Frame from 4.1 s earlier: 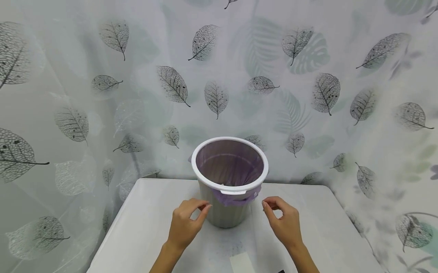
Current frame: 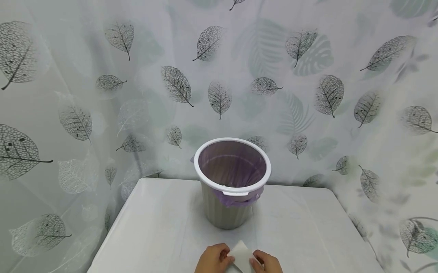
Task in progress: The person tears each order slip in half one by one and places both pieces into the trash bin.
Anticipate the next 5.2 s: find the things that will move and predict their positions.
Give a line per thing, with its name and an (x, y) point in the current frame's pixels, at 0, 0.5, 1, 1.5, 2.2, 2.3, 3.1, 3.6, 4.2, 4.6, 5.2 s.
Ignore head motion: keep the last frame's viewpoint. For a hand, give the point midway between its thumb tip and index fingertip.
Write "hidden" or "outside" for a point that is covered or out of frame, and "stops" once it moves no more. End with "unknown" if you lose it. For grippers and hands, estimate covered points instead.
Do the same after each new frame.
white paper order slip: (242, 257) (237, 252) (237, 250) (235, 247) (237, 255) (238, 256) (241, 256) (241, 254) (242, 252) (243, 251) (247, 248)
left hand: (235, 257) (235, 240) (235, 239) (233, 235) (239, 245) (240, 246) (243, 247) (241, 243) (238, 241) (238, 240) (236, 238)
right hand: (252, 261) (249, 258) (247, 247) (245, 242) (242, 248) (242, 248) (243, 247) (245, 244) (249, 240) (249, 239) (250, 236)

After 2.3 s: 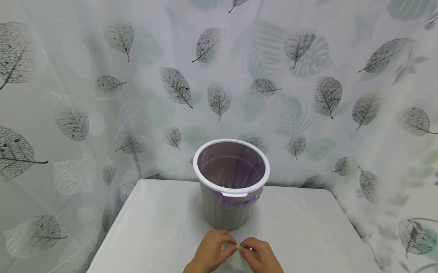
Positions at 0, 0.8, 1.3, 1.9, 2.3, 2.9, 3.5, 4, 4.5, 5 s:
white paper order slip: (237, 257) (240, 257) (240, 255) (241, 253) (242, 252) (246, 249) (247, 247) (248, 247) (250, 245) (254, 242)
left hand: (239, 247) (242, 248) (240, 244) (237, 242) (237, 242) (235, 239) (234, 238) (235, 237) (232, 236) (230, 234)
right hand: (241, 249) (242, 248) (245, 245) (248, 241) (248, 240) (249, 237) (250, 237) (250, 236) (253, 235) (257, 233)

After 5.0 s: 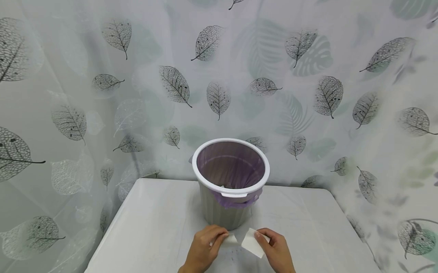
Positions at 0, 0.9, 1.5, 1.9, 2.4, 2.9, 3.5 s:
white paper order slip: (253, 243) (263, 214) (255, 186) (246, 174) (242, 170) (244, 172) hidden
torn half of white paper slip: (229, 240) (218, 220) (213, 190) (217, 177) (216, 170) (220, 165) hidden
left hand: (229, 235) (217, 210) (213, 180) (217, 167) (215, 159) (220, 162) unknown
right hand: (256, 234) (265, 202) (259, 177) (252, 165) (249, 161) (250, 165) unknown

